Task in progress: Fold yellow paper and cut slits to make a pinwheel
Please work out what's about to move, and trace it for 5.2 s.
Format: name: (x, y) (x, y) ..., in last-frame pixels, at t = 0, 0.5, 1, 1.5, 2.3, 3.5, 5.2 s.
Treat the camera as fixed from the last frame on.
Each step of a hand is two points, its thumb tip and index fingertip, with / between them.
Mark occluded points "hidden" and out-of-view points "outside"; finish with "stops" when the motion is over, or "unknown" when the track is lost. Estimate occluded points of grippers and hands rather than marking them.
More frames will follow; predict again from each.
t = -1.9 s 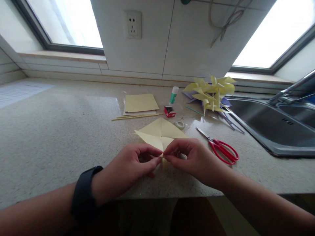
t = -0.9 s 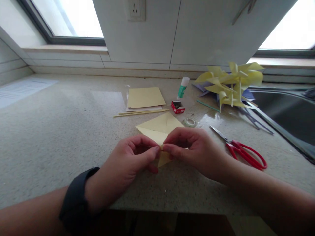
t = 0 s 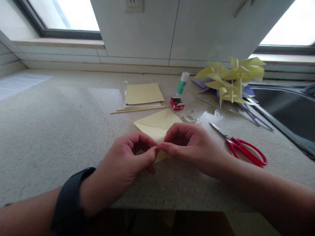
left hand: (164, 150)/(158, 150) (164, 147)/(155, 151) (161, 137)/(158, 155) (160, 139)/(158, 154) (162, 140)/(161, 151) (162, 144)/(161, 154) (160, 141)/(157, 154)
right hand: (155, 149)/(164, 146) (156, 145)/(167, 144) (159, 148)/(169, 146) (160, 148)/(162, 148) (160, 141)/(164, 142) (161, 144)/(166, 141) unknown

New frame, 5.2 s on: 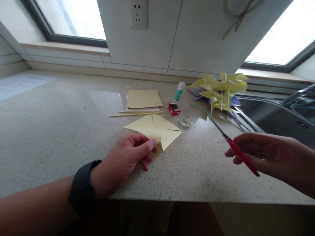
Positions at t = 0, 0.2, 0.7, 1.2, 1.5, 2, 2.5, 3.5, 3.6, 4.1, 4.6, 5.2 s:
red-handled scissors: hidden (214, 139) (186, 151) (186, 154) (186, 156) (186, 155) (187, 156) (186, 155) (186, 155) (187, 156) stops
left hand: (159, 140)/(156, 151) (158, 138)/(155, 150) (154, 133)/(148, 145) (155, 134)/(149, 145) (154, 135)/(149, 146) stops

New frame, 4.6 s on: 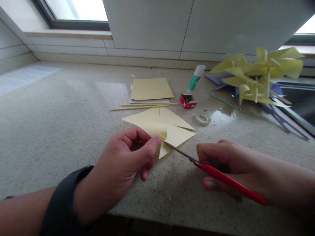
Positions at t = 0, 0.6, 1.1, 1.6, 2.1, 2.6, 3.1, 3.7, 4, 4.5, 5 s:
red-handled scissors: (208, 168) (209, 169) (208, 169) (207, 168) (201, 172) (194, 173) (192, 172) stops
left hand: (164, 137)/(154, 150) (164, 139)/(154, 151) (165, 139)/(154, 152) (163, 138)/(153, 151) (162, 132)/(151, 148) (158, 127)/(152, 141) (160, 127)/(152, 142) (161, 126)/(151, 142) (163, 127)/(153, 142) stops
right hand: (197, 190)/(211, 180) (198, 187)/(211, 180) (198, 190)/(210, 181) (199, 191)/(211, 180) (190, 181)/(206, 181) (184, 181)/(202, 186) (182, 185)/(201, 186) (178, 181)/(194, 182) (178, 179)/(195, 184) (176, 176)/(197, 183) (181, 174)/(198, 183)

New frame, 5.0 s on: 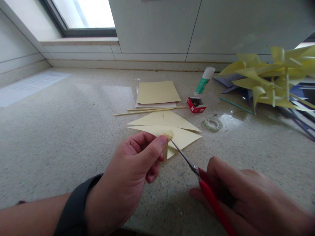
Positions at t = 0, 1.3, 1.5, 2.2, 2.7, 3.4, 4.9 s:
yellow paper square with diagonal slits: (166, 128) (171, 136) (171, 136) (171, 137) (170, 136) (171, 135) (171, 130)
red-handled scissors: (204, 184) (229, 187) (234, 187) (234, 187) (234, 187) (234, 188) (238, 130)
left hand: (171, 135)/(163, 152) (174, 148)/(165, 159) (175, 148)/(166, 160) (177, 151)/(168, 163) (177, 151)/(169, 162) (174, 145)/(168, 157) (184, 158)/(175, 151)

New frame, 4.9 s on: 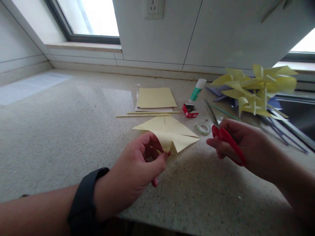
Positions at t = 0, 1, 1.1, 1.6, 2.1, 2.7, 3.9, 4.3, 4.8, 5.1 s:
yellow paper square with diagonal slits: (166, 132) (166, 130) (166, 131) (161, 137) (159, 140) (158, 138) (159, 135) (160, 135) stops
red-handled scissors: (221, 133) (206, 130) (203, 135) (203, 147) (199, 165) (203, 162) (195, 151) stops
left hand: (177, 155)/(170, 150) (168, 151)/(165, 143) (167, 151)/(164, 143) (186, 165)/(187, 173) (177, 158)/(176, 178) (181, 156)/(176, 170) (181, 159)/(176, 173) (182, 162)/(177, 173) (184, 165)/(177, 174) (181, 162)/(176, 168)
right hand: (205, 144)/(219, 144) (199, 138)/(206, 132) (198, 140)/(205, 134) (192, 152)/(202, 149) (188, 170)/(194, 163) (189, 170)/(197, 159) (181, 168)/(192, 155) (181, 169)/(193, 156) (181, 172)/(193, 156) (182, 173)/(193, 157)

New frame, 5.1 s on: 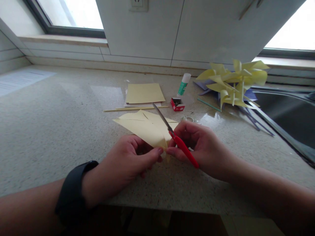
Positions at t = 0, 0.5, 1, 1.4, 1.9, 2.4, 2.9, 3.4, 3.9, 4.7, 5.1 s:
yellow paper square with diagonal slits: (147, 127) (145, 125) (145, 126) (145, 126) (145, 126) (145, 126) (143, 125) (138, 121) stops
red-handled scissors: (177, 138) (200, 152) (197, 158) (195, 158) (194, 158) (195, 158) (192, 159) (183, 161) (180, 159) (177, 159) (176, 158)
left hand: (165, 150)/(162, 156) (157, 138)/(154, 152) (157, 139)/(154, 153) (159, 140)/(155, 151) (158, 140)/(155, 151) (157, 139)/(154, 151) (156, 138)/(153, 151) (150, 128)/(148, 143) (149, 127)/(149, 141) stops
right hand: (164, 157)/(175, 144) (192, 168)/(203, 163) (188, 174)/(205, 165) (187, 176)/(204, 165) (186, 174)/(202, 165) (187, 174)/(202, 166) (185, 176)/(200, 168) (174, 170)/(188, 169) (167, 165)/(185, 167) (166, 164)/(180, 168) (165, 163)/(180, 168)

